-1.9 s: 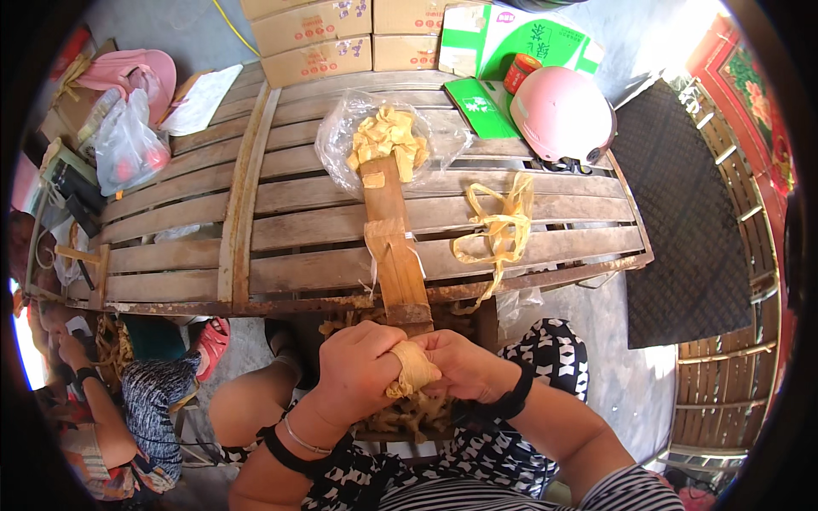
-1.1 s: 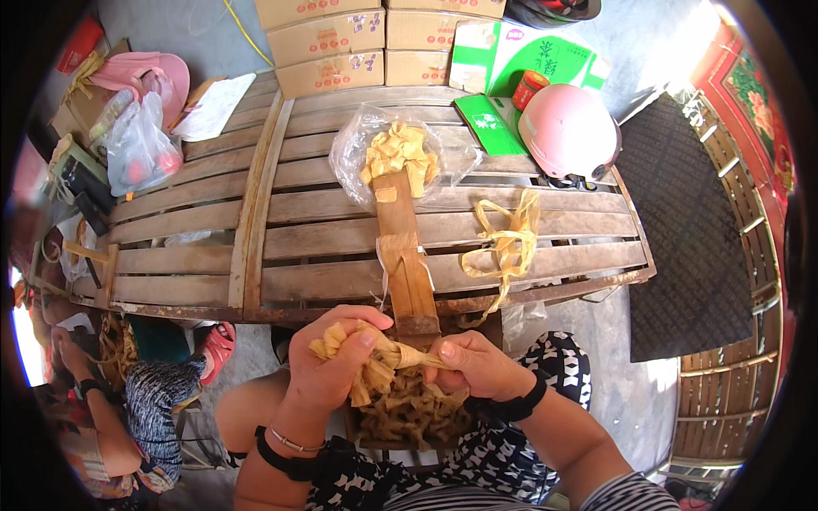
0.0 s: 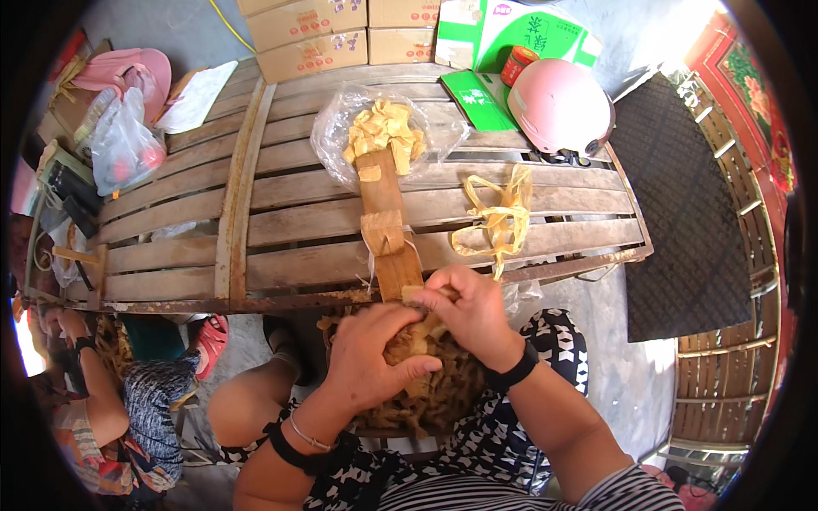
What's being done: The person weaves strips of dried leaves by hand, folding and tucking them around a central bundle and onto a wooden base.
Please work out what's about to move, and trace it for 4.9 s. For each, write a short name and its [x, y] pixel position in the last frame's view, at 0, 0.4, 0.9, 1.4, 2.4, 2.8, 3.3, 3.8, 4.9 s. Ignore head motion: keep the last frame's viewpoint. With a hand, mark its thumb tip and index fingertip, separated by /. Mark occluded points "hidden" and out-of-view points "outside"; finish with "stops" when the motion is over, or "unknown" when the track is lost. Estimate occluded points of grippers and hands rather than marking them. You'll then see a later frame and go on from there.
long pale yellow dried strip: [409, 326] [415, 345] [422, 370] [402, 335] [393, 298] [339, 309] [372, 331] hidden [398, 339]
left hand: [410, 335]/[404, 323] [434, 358]/[444, 363] [421, 377]/[435, 353] [405, 344]/[406, 336] [392, 294]/[389, 292] [350, 268]/[354, 292] [405, 318]/[420, 319] [439, 351]/[441, 366] [399, 345]/[407, 334]
right hand: [422, 299]/[438, 295] [411, 374]/[422, 367] [411, 366]/[422, 385] [417, 346]/[416, 343] [426, 303]/[435, 302] [500, 251]/[511, 256] [418, 338]/[425, 319] [420, 353]/[428, 350] [406, 349]/[413, 348]

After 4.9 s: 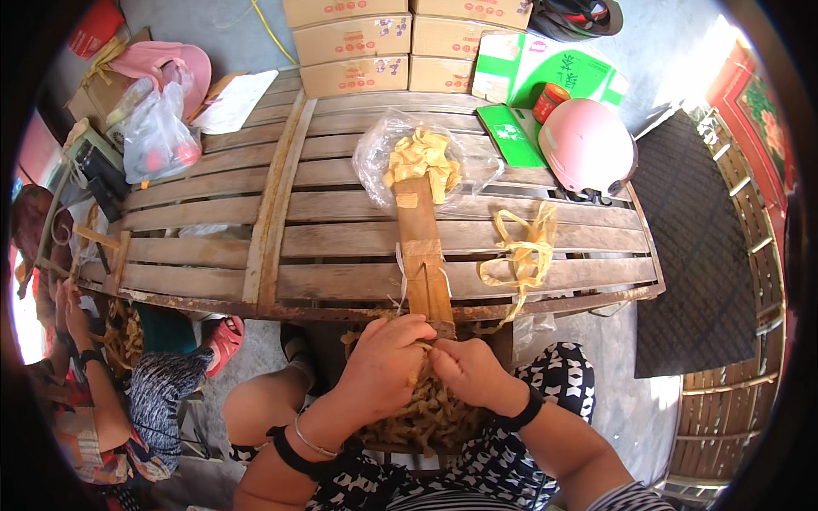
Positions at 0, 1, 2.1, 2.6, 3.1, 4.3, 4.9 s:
long pale yellow dried strip: [419, 358] [412, 310] [439, 375] [420, 354] [412, 341] [386, 318] [435, 389]
left hand: [420, 364]/[428, 354] [414, 309]/[413, 308] [437, 382]/[463, 360] [423, 361]/[428, 344] [386, 318]/[393, 318] [397, 303]/[394, 313] [459, 396]/[467, 401]
right hand: [427, 368]/[432, 368] [446, 317]/[459, 316] [434, 365]/[433, 381] [436, 361]/[430, 355] [451, 343]/[429, 381] [462, 306]/[469, 300] [446, 345]/[444, 353]

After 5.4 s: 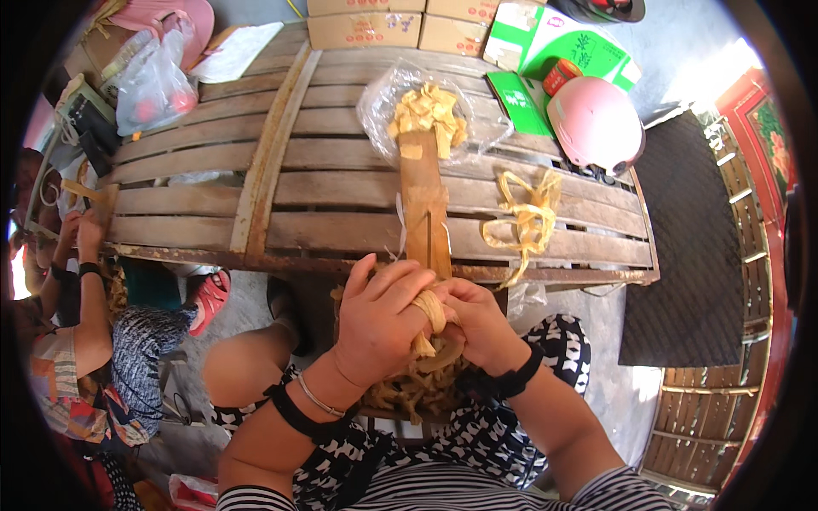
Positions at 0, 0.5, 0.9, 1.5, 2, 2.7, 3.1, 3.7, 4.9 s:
long pale yellow dried strip: [429, 319] [423, 334] [403, 306] [409, 309] [443, 271] [467, 340] [453, 331] [432, 302] [403, 294]
left hand: [441, 319]/[444, 295] [417, 323]/[422, 315] [397, 286]/[405, 282] [443, 294]/[445, 280] [431, 290]/[440, 280] [487, 352]/[478, 361] [449, 334]/[474, 322] [431, 310]/[441, 288] [411, 285]/[419, 273]
right hand: [437, 312]/[428, 312] [428, 324]/[433, 324] [457, 308]/[441, 352] [524, 264]/[507, 288] [548, 250]/[572, 222] [467, 310]/[477, 307] [441, 326]/[437, 341] [458, 308]/[453, 300] [461, 302]/[457, 302]

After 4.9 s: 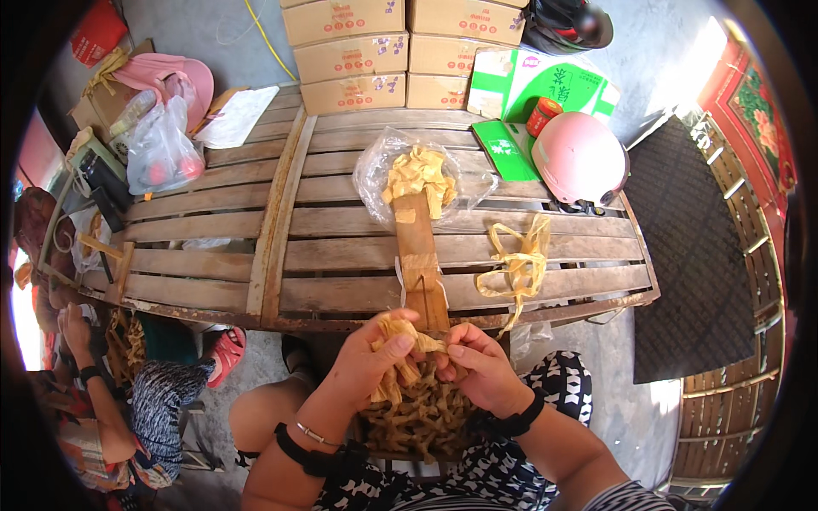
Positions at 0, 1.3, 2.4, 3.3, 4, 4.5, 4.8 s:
long pale yellow dried strip: [406, 347] [423, 358] hidden hidden hidden hidden hidden
left hand: [413, 339]/[420, 327] [429, 363]/[428, 357] [410, 382]/[408, 383] [445, 429]/[444, 425] [421, 407]/[423, 402] [415, 377]/[420, 360] [412, 374]/[416, 363]
right hand: [460, 350]/[456, 351] [471, 334]/[471, 331] [471, 364]/[483, 358] [418, 337]/[423, 322] [467, 349]/[473, 343] [479, 355]/[480, 354] [471, 364]/[469, 356]

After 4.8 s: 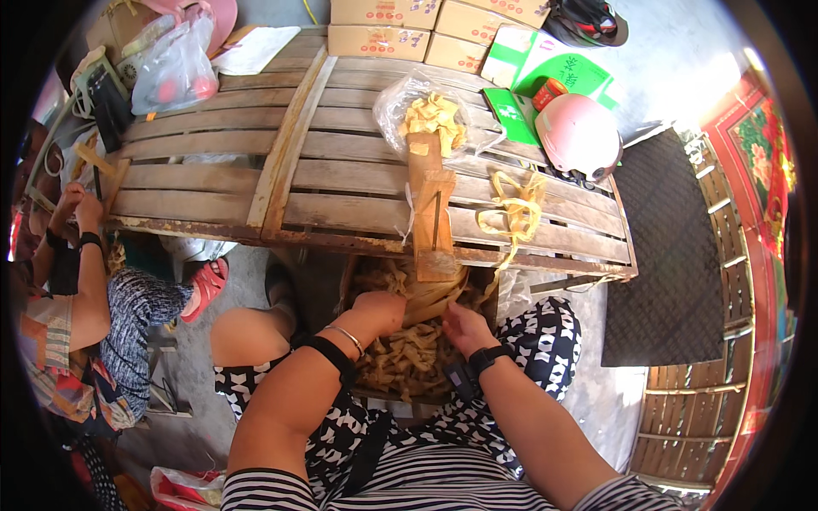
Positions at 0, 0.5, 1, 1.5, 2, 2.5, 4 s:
coiled bundle of yellow dried strips: [426, 298] [404, 293] [446, 312] [473, 313] [426, 323] [453, 324] [442, 341]
left hand: [396, 314]/[401, 304] [388, 319]/[385, 314] [426, 345]/[425, 298] [447, 340]/[458, 301] [386, 311]/[388, 307] [452, 329]/[456, 316] [417, 329]/[445, 317]
right hand: [456, 309]/[453, 302] [420, 290]/[423, 292] [465, 320]/[448, 305] [514, 322]/[496, 302] [452, 345]/[451, 335] [475, 327]/[470, 302] [462, 343]/[458, 315]

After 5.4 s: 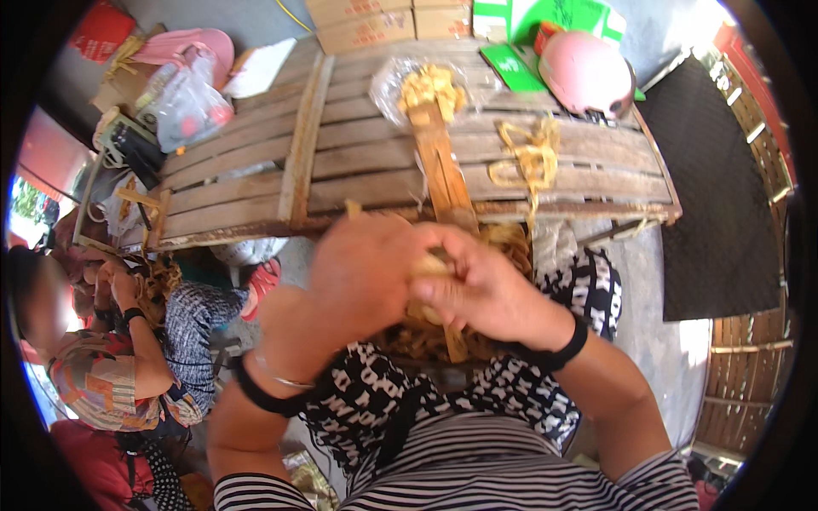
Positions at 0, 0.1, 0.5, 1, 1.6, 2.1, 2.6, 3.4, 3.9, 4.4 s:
long pale yellow dried strip: [432, 271] [413, 259] [466, 255] [442, 297] [475, 247] [453, 247] [435, 249] [447, 266] [445, 257] [431, 244]
left hand: [403, 281]/[420, 250] [344, 304]/[351, 271] [270, 357]/[277, 340] [303, 257]/[300, 233] [461, 259]/[465, 247] [449, 257]/[450, 249] [432, 235]/[443, 227] [461, 265]/[464, 244] [440, 250]/[442, 246] [439, 249]/[436, 238]
right hand: [430, 293]/[416, 261] [442, 275]/[430, 262] [469, 271]/[455, 241] [463, 302]/[453, 287] [482, 236]/[484, 205] [459, 259]/[466, 245] [455, 252]/[455, 247] [443, 259]/[440, 267] [448, 249]/[451, 262] [449, 237]/[449, 271]

